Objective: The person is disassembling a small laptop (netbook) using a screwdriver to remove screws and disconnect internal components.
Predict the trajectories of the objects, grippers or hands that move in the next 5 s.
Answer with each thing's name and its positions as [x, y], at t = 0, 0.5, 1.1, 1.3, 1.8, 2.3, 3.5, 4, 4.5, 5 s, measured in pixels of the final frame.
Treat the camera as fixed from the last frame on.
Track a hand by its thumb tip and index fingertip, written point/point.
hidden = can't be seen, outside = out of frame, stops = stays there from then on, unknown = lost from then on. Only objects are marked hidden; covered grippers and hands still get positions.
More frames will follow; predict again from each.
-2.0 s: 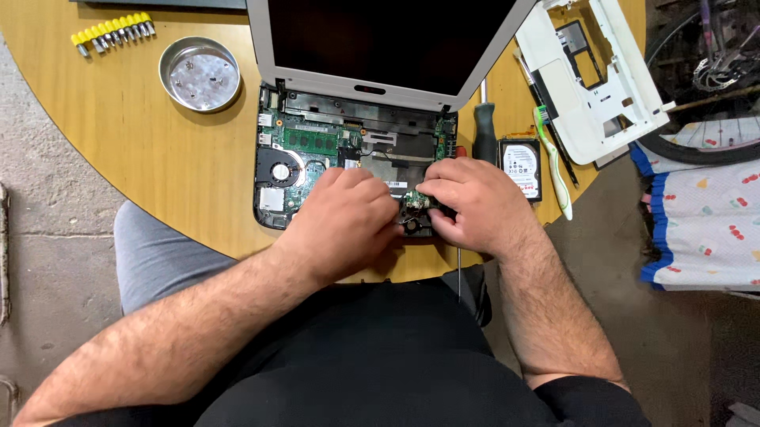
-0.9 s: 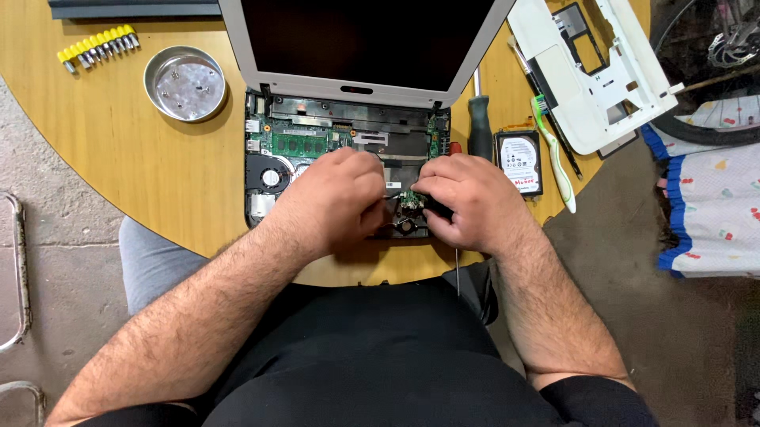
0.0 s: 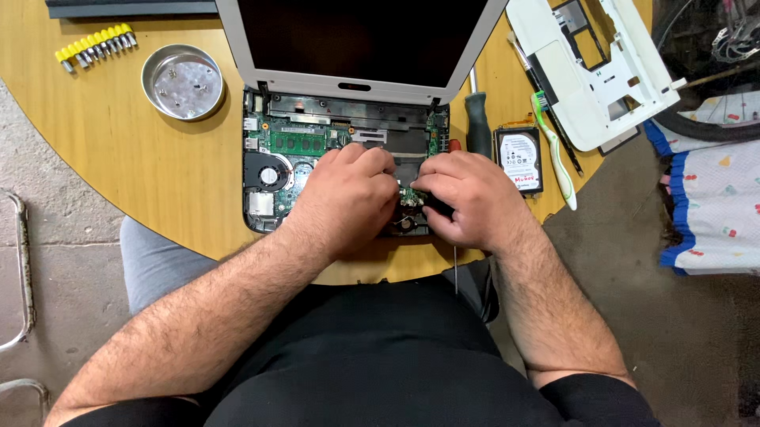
small green port circuit board: [436, 146] [435, 145] [436, 144] [435, 145] [435, 145] [435, 146] [436, 146] [435, 156] [433, 165] [435, 164]
left hand: [392, 191]/[386, 192] [350, 212]/[347, 199] [387, 195]/[379, 194] [393, 194]/[383, 198] [396, 192]/[384, 192] [396, 190]/[386, 191] [392, 195]/[381, 196] [403, 208]/[396, 186] [398, 206]/[386, 188] [398, 208]/[389, 189]
right hand: [421, 208]/[420, 187] [423, 207]/[418, 186] [412, 205]/[418, 186] [411, 205]/[420, 187] [411, 205]/[418, 187] [412, 204]/[416, 186] [420, 205]/[422, 197] [417, 207]/[422, 200] [440, 200]/[451, 185] [440, 199]/[446, 185]

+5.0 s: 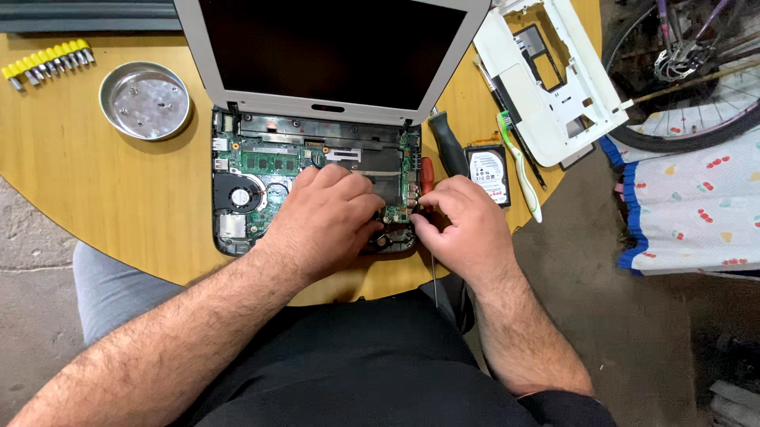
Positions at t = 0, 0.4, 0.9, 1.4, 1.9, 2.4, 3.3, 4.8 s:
small green port circuit board: [410, 183] [409, 184] [408, 167] [409, 160] [402, 201] [401, 208] [415, 183] [418, 176]
left hand: [375, 226]/[366, 208] [375, 223]/[365, 209] [376, 227]/[366, 212] [380, 224]/[366, 215] [380, 221]/[366, 216] [378, 227]/[368, 217] [380, 232]/[371, 213] [404, 219]/[393, 217]
right hand: [416, 217]/[422, 204] [416, 201]/[419, 177] [395, 179]/[416, 174] [400, 177]/[413, 177] [396, 164]/[408, 139] [401, 156]/[405, 140] [421, 210]/[433, 153] [424, 193]/[431, 153]

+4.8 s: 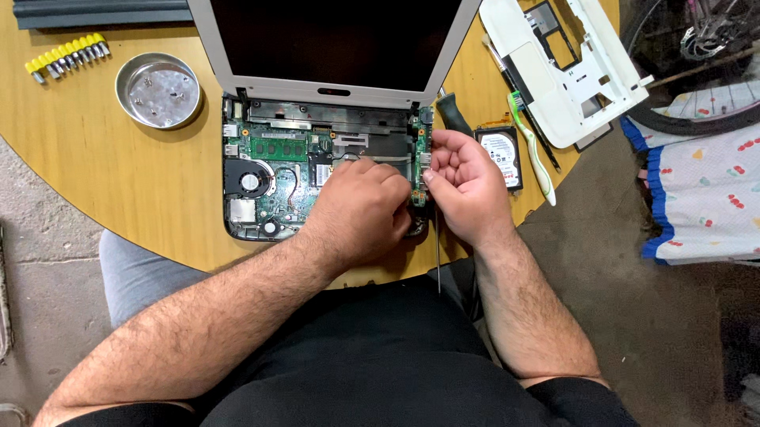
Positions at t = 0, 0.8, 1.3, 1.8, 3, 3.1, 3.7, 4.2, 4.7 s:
left hand: [408, 201]/[397, 200] [407, 202]/[404, 197] [407, 205]/[405, 202] [405, 207]/[405, 202] [400, 217]/[396, 204] stops

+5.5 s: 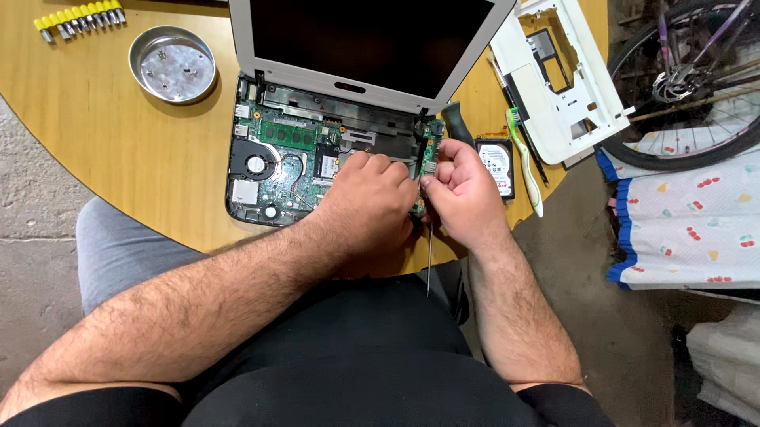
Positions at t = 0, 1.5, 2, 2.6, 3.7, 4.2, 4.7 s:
small green port circuit board: [429, 164] [430, 164] [424, 167] [419, 166] [412, 163] [415, 166] [418, 165]
left hand: [404, 215]/[398, 196] [405, 218]/[403, 194] [399, 214]/[401, 197] [391, 196]/[395, 192] [396, 211]/[386, 203] [387, 212]/[387, 201] [381, 214]/[388, 204]
right hand: [427, 182]/[432, 148] [432, 176]/[436, 146] [418, 195]/[429, 146] [425, 194]/[433, 151] [417, 200]/[413, 184] [406, 212]/[404, 204] [405, 213]/[408, 206]

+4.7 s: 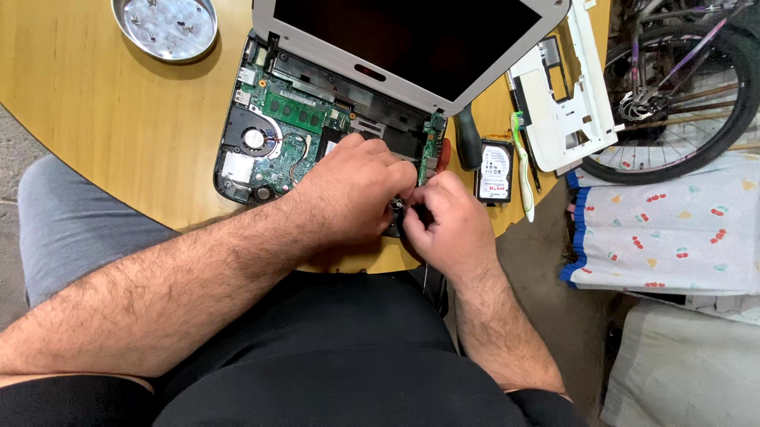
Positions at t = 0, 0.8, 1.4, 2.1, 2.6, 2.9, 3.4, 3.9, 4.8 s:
red-handled screwdriver: [443, 160] [443, 160] [486, 200] [543, 193] [523, 170] stops
right hand: [409, 209]/[414, 202] [433, 237]/[446, 213] [476, 240]/[483, 198] [537, 202]/[510, 199] [513, 174]/[487, 177] [507, 170]/[484, 175] stops

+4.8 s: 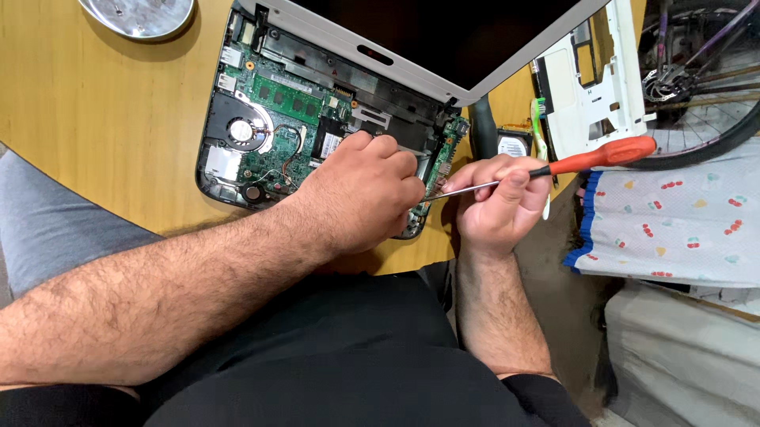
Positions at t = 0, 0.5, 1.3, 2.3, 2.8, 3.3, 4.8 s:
red-handled screwdriver: [540, 172] [540, 164] [536, 171] [473, 307] [466, 312] [469, 313] [553, 242]
right hand: [527, 173]/[501, 179] [526, 166]/[498, 173] [520, 172]/[494, 178] [432, 254]/[434, 254] [427, 255]/[427, 257] [429, 256]/[428, 257] [490, 231]/[458, 221]

